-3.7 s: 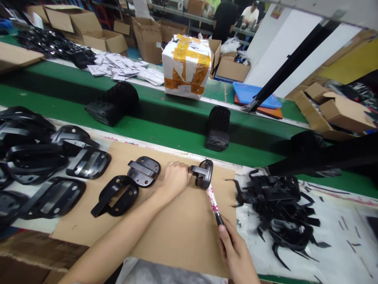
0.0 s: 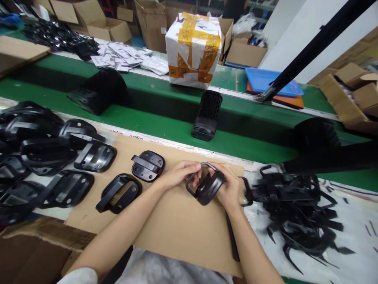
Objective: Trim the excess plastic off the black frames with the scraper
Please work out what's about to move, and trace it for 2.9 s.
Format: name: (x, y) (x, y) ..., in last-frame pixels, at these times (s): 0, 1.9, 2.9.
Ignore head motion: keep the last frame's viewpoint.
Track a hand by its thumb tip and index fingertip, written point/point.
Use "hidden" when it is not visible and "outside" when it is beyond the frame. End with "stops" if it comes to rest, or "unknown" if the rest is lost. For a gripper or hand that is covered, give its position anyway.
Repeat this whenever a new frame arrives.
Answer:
left hand: (202, 166)/(200, 178) (11, 189)/(23, 174) (4, 198)/outside

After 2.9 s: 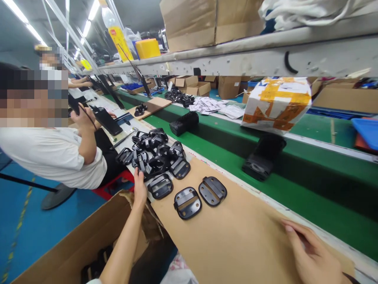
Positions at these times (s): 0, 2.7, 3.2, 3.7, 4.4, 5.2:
black plastic frame with handle: (213, 191) (275, 218) (270, 211) (280, 230) stops
curved black plastic strip: hidden outside (368, 237) (285, 221) (277, 224) (274, 223)
left hand: (140, 173)/(137, 167) (272, 197)/(273, 199) (274, 205)/(279, 207) unknown
right hand: (286, 226)/(282, 223) outside outside (311, 230)/(312, 232) (306, 233)/(301, 233) (305, 230)/(301, 225)

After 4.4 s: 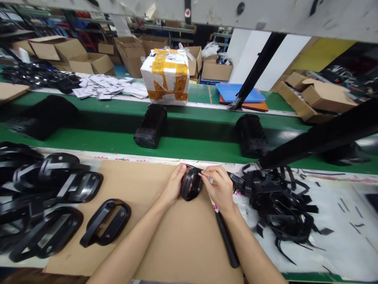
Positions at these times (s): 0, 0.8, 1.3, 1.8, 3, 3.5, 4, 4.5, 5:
black plastic frame with handle: (192, 183) (191, 184) (193, 186) (197, 187) (204, 193) (201, 191) (203, 195) (205, 194) (205, 190)
right hand: (203, 174)/(201, 177) (202, 173)/(199, 171) (205, 176)/(201, 173) (203, 172)/(205, 165) (207, 177)/(198, 174) (209, 179)/(200, 175) (205, 179)/(197, 178) unknown

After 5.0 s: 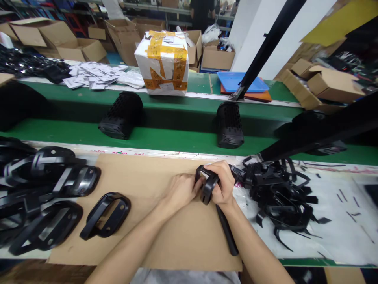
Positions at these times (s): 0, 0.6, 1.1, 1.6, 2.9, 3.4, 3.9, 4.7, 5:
hammer with white-wrapped head and black handle: (223, 220) (223, 220) (222, 196) hidden (216, 205) (227, 202) (212, 190) (215, 188) (215, 182)
black plastic frame with handle: (206, 183) (198, 176) (189, 169) (192, 171) (194, 171) (190, 170) (190, 180) (199, 191) (203, 188)
left hand: (201, 178)/(194, 187) (192, 169)/(191, 174) (180, 167)/(176, 173) (181, 169)/(180, 170) (182, 170)/(181, 170) (186, 167)/(188, 169) unknown
right hand: (212, 181)/(204, 170) (207, 175)/(202, 162) (223, 210)/(221, 199) unknown

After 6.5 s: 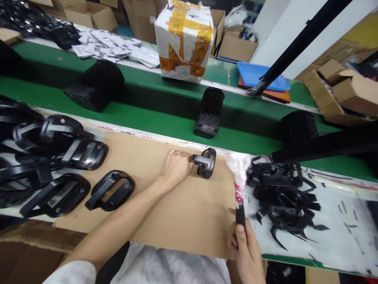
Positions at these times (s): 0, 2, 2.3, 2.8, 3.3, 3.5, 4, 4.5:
hammer with white-wrapped head and black handle: (240, 202) (218, 197) (225, 217) (220, 194) (222, 195) (210, 197) (216, 196) (223, 196)
black plastic frame with handle: (204, 163) hidden (188, 172) (194, 160) (197, 160) (199, 159) stops
right hand: (234, 225)/(228, 218) (223, 199)/(219, 188) (198, 167)/(194, 160) (213, 177)/(216, 176) (227, 210)/(222, 208) (216, 212)/(208, 208) (220, 211)/(212, 212) (225, 212)/(216, 212)

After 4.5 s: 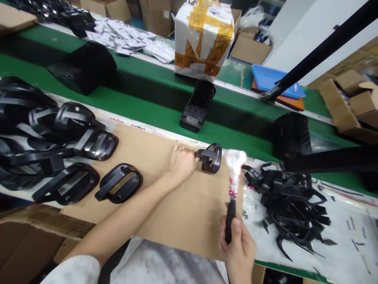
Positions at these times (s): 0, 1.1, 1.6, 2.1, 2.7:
hammer with white-wrapped head and black handle: (232, 199) (229, 194) (223, 162) (223, 162) hidden
black plastic frame with handle: (210, 159) hidden (196, 163) (199, 172) (212, 173)
right hand: (234, 216)/(223, 214) (232, 211)/(231, 201) (219, 175)/(214, 164) (210, 171)/(204, 159) (219, 162)/(213, 157)

